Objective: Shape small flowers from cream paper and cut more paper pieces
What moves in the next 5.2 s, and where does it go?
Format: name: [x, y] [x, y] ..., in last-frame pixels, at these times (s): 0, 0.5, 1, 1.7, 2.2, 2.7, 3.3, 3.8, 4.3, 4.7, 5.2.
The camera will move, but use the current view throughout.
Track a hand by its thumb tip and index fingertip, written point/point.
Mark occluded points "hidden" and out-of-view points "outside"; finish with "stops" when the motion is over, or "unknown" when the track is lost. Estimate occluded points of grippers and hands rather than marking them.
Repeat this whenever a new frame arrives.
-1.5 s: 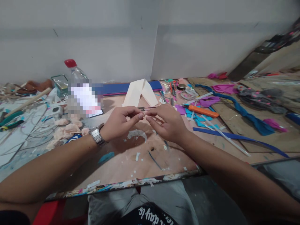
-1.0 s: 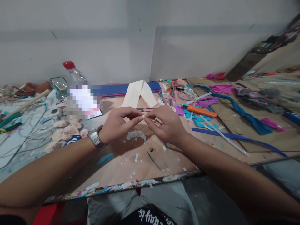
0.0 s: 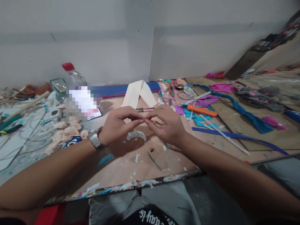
twisted cream paper strip: [144, 119] [144, 119] [145, 118] [145, 118] [145, 118] [145, 121] [145, 120] [145, 119] [144, 117] [139, 111] [142, 114]
left hand: [144, 120]/[144, 119] [145, 120]/[145, 121] [146, 119]/[146, 120] [145, 120]/[147, 119] [145, 117]/[145, 120] [147, 122]/[147, 124] [146, 120]/[145, 121] [148, 120]/[143, 123] [146, 117]/[143, 119] [142, 110]/[140, 117] [145, 114]/[142, 117]
right hand: [146, 119]/[146, 121] [145, 120]/[146, 120] [144, 121]/[145, 122] [143, 120]/[145, 119] [143, 121]/[144, 115] [145, 122]/[142, 120] [145, 122]/[146, 121] [145, 123]/[143, 120] [143, 119]/[145, 119] [141, 114]/[141, 113] [144, 117]/[143, 117]

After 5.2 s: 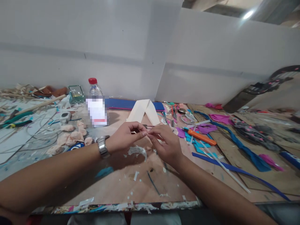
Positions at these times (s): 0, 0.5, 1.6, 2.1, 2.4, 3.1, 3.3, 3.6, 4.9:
twisted cream paper strip: [148, 132] [147, 134] [149, 136] [152, 123] [150, 115] [156, 116] [158, 115] [160, 122] [147, 136]
left hand: [151, 133]/[147, 134] [151, 134]/[147, 137] [149, 137]/[150, 138] [139, 117]/[137, 121] [135, 111]/[131, 115] [133, 113]/[132, 117] [133, 114]/[132, 119] [141, 125]/[140, 127] [147, 136]/[147, 138]
right hand: [149, 135]/[148, 135] [149, 137]/[148, 136] [149, 137]/[150, 138] [173, 119]/[166, 116] [168, 121]/[165, 114] [179, 123]/[172, 114] [181, 118]/[180, 111] [179, 122]/[178, 111] [147, 138]/[148, 137]

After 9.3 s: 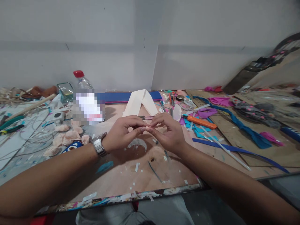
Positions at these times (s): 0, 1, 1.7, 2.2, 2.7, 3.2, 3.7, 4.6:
left hand: [147, 129]/[150, 129] [145, 125]/[149, 126] [146, 126]/[148, 124] [144, 126]/[147, 126] [147, 125]/[147, 125] [146, 122]/[147, 122] [146, 123]/[147, 121] [148, 128]/[146, 125]
right hand: [147, 128]/[152, 127] [147, 127]/[150, 127] [147, 126]/[150, 126] [146, 128]/[147, 125] stops

